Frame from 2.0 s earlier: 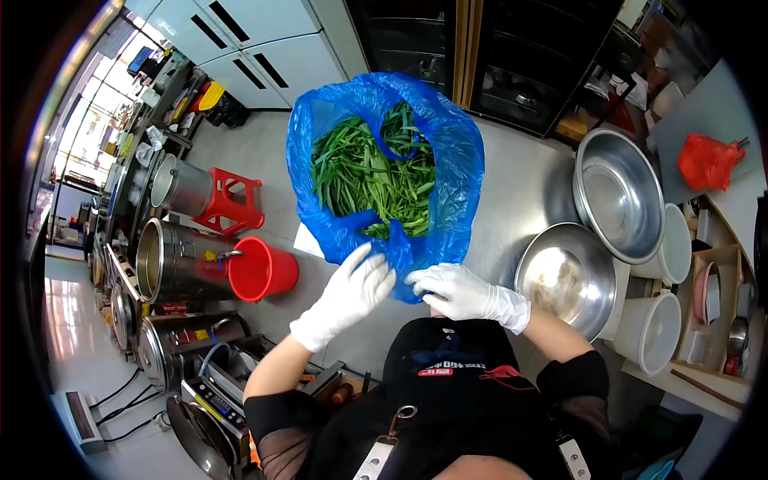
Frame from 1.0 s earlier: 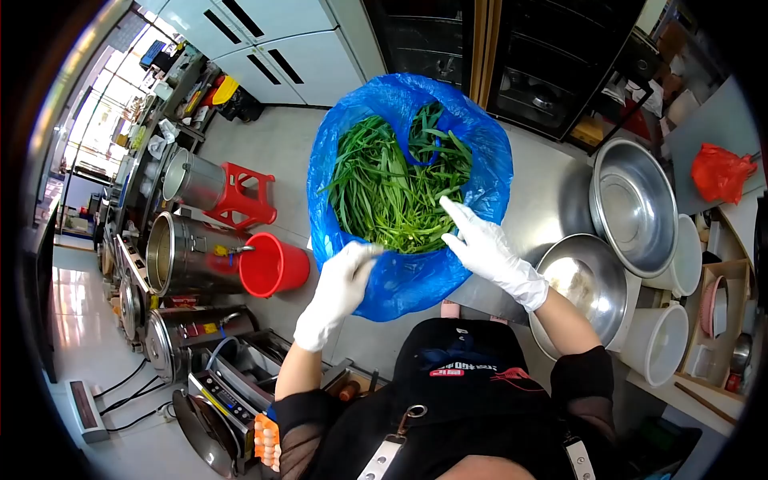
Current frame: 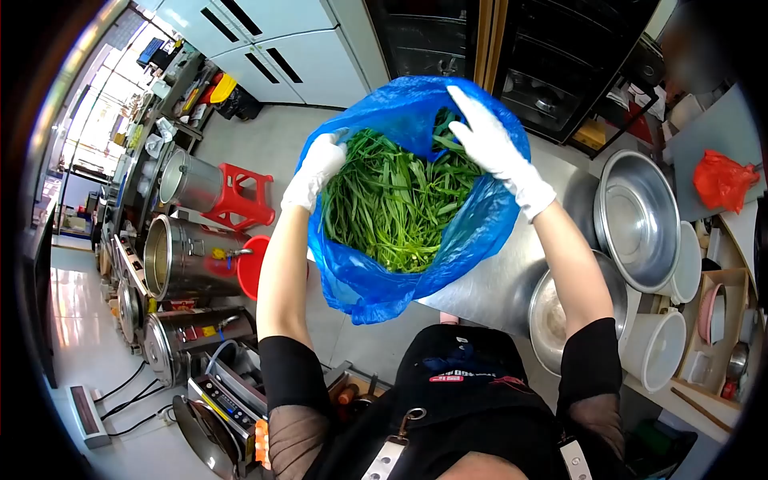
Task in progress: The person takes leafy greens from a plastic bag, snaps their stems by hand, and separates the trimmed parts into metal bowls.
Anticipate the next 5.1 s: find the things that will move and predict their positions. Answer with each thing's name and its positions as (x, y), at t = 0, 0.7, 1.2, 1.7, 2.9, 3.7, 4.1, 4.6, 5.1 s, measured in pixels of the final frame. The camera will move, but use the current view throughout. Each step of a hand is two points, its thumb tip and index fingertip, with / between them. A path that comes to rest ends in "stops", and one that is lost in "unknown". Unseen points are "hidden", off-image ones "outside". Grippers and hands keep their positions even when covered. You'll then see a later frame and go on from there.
blue plastic bag of greens: (410, 194) (409, 187) (403, 191) (408, 192) (421, 212) (432, 218) (441, 216) (450, 224) (440, 211)
large bunch of leafy greens: (396, 206) (403, 202) (400, 201) (402, 204) (438, 218) (468, 225) (495, 243) (470, 229) (471, 217)
left hand: (345, 144)/(350, 138) (379, 174)/(357, 165) (373, 171)/(354, 154) (371, 169)/(343, 148) (421, 275)/(418, 242) (454, 264)/(447, 233) (440, 257)/(450, 238) (427, 272)/(431, 256) (418, 247)/(423, 228)
right hand: (454, 126)/(449, 88) (450, 92)/(463, 59) (417, 97)/(445, 83) (455, 151)/(466, 107) (527, 269)/(521, 260) (508, 305)/(495, 295) (525, 305)/(516, 291) (511, 174)/(510, 147) (534, 180)/(519, 179)

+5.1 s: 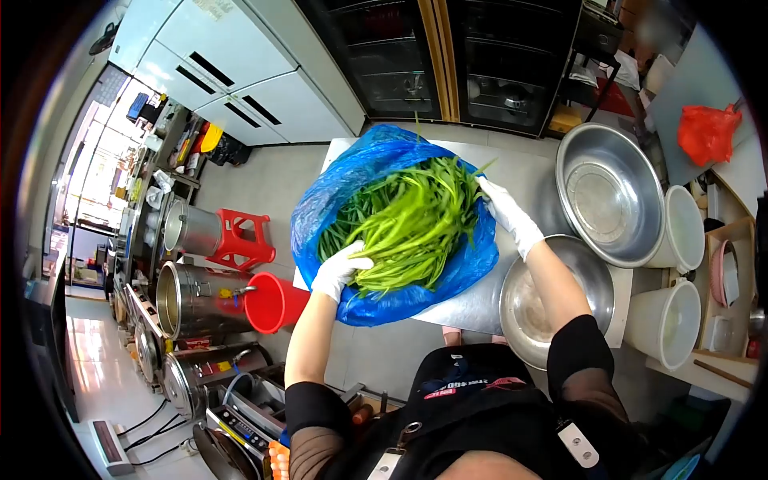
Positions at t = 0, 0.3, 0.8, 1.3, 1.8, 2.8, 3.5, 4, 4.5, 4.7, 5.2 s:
leafy green stalk: hidden hidden hidden hidden hidden (389, 199) (355, 225) (404, 233) (518, 281) (552, 300) (571, 304)
left hand: (370, 261)/(377, 244) (369, 251)/(379, 240) (343, 278)/(341, 259) (362, 266)/(363, 258) (359, 261)/(356, 257) (319, 266)/(316, 254) (331, 299)/(326, 288) (355, 297)/(350, 285) (433, 309)/(448, 304) (472, 311)/(496, 307) (497, 306)/(526, 300)
right hand: (481, 178)/(469, 180) (528, 216)/(528, 200) (595, 317)/(616, 302) (582, 298)/(590, 277) (497, 289)/(495, 269) (572, 318)/(585, 293) (552, 313)/(556, 290) (546, 315)/(549, 294) (579, 299)/(584, 280) (604, 301)/(609, 293) (615, 323)/(620, 318)

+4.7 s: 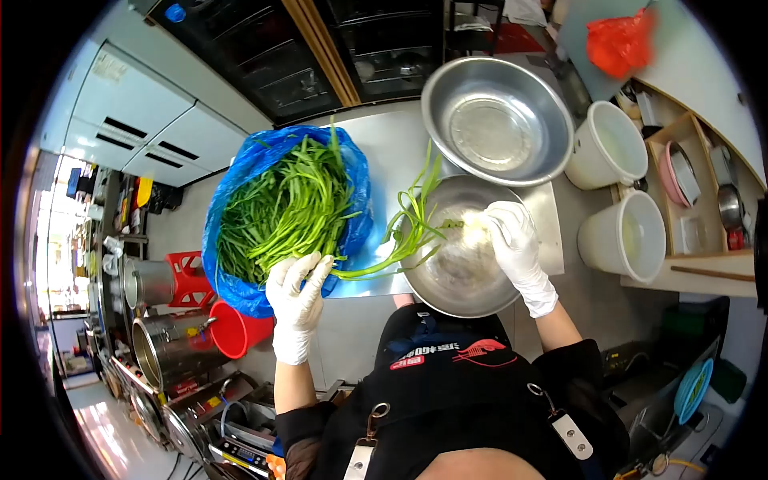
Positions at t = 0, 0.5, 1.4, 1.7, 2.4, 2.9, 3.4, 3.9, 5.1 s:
leafy green stalk: (406, 238) (437, 236) (432, 252) (446, 238) (460, 231) (457, 234) (453, 241) (451, 240) (459, 248)
left hand: (323, 270)/(332, 259) (351, 259)/(367, 244) (386, 237)/(389, 224) (393, 241)/(394, 224) (412, 244)/(413, 234) (396, 220)/(397, 211) (398, 209)/(398, 198) (385, 213)/(390, 203) (400, 240)/(407, 228)
right hand: (492, 224)/(491, 214) (509, 244)/(507, 236) (451, 260)/(448, 255) (461, 240)/(458, 238) (470, 217)/(465, 222) (475, 223)/(463, 224) (467, 244)/(459, 245) (467, 241)/(461, 241) (468, 222)/(464, 225)

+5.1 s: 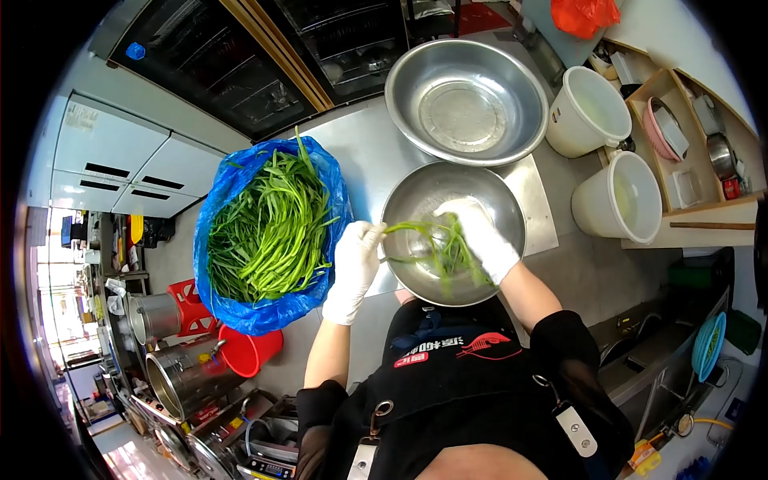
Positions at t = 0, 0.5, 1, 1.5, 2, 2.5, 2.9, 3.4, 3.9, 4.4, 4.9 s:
leafy green stalk: (442, 238) (446, 224) (418, 263) (481, 226) (444, 244) (429, 248) (411, 250) (430, 248) (409, 252) (405, 236) (437, 248)
leafy green stalk: hidden hidden hidden hidden (264, 234) (218, 218) (257, 230) (258, 235) (278, 254) (341, 270) (363, 270)
left hand: (380, 238)/(385, 226) (403, 236)/(404, 245) (400, 250)/(410, 253) (310, 248)/(306, 246) (240, 272)/(237, 268) (208, 286)/(214, 276) (242, 287)/(245, 282) (238, 306)/(238, 302) (252, 325)/(244, 314) (283, 328)/(282, 311) (284, 309)/(284, 290)
right hand: (447, 209)/(444, 213) (414, 244)/(406, 237) (414, 250)/(414, 245) (481, 181)/(480, 177) (435, 210)/(433, 205) (416, 212)/(414, 207) (396, 213)/(397, 208) (414, 209)/(413, 203) (386, 211)/(378, 200) (376, 278)/(352, 268) (396, 254)/(395, 253)

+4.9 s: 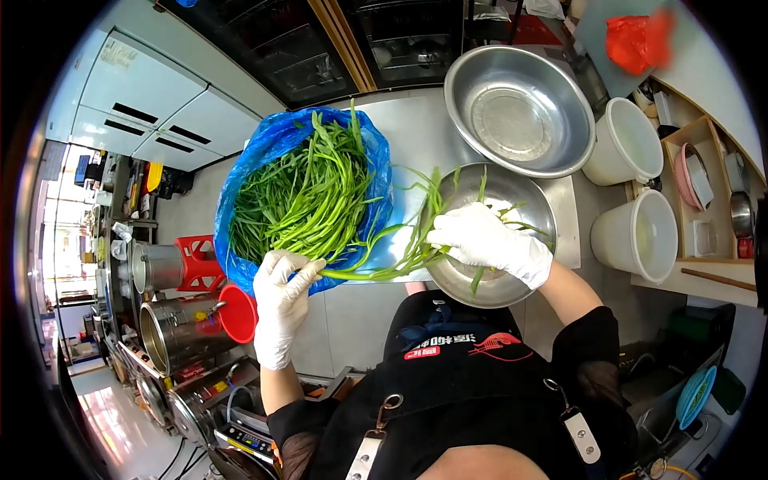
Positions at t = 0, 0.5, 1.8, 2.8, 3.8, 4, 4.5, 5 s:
leafy green stalk: (481, 246) (476, 264) (483, 229) (466, 267) (487, 260) (477, 265) (472, 266) (454, 268)
leafy green stalk: (408, 254) (404, 230) (437, 216) (466, 245) (486, 247) (476, 251) (471, 252) (453, 256)
leafy green stalk: hidden hidden hidden hidden (298, 206) (291, 197) (268, 199) (280, 212)
left hand: (316, 280)/(325, 261) (330, 263)/(333, 248) (366, 238)/(371, 239) (442, 228)/(453, 232) (272, 239)/(268, 233) (262, 233)/(266, 235) (238, 261)/(249, 260) (250, 271)/(257, 268)
right hand: (441, 244)/(439, 244) (449, 216)/(448, 219) (490, 171)/(485, 171) (474, 203)/(472, 201) (474, 192)/(470, 189) (474, 190)/(471, 200) (453, 201)/(454, 204) (427, 210)/(425, 210)

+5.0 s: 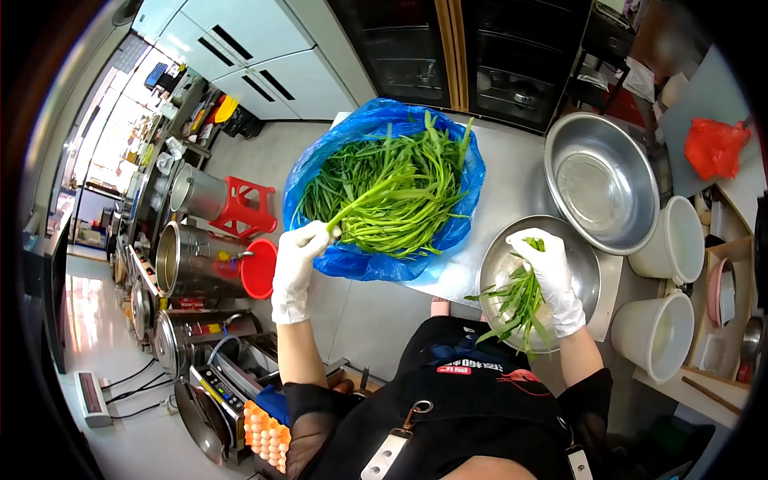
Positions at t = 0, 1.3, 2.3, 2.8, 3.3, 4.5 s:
leafy green stalk: (518, 302) (484, 289) (515, 262) (516, 265) (518, 287) (508, 305)
leafy green stalk: (522, 292) (485, 279) (519, 256) (520, 256) (522, 281) (512, 300)
leafy green stalk: (382, 192) (428, 252) (382, 218) (365, 222) (407, 242) (427, 268)
left hand: (330, 235)/(336, 235) (348, 284)/(350, 273) (320, 262)/(325, 259) (309, 262)/(309, 254) (328, 270)/(339, 255) (349, 254)/(368, 234)
right hand: (515, 244)/(511, 243) (455, 237)/(457, 236) (498, 202)/(498, 196) (502, 204)/(503, 199) (495, 226)/(490, 214) (448, 276)/(443, 268)

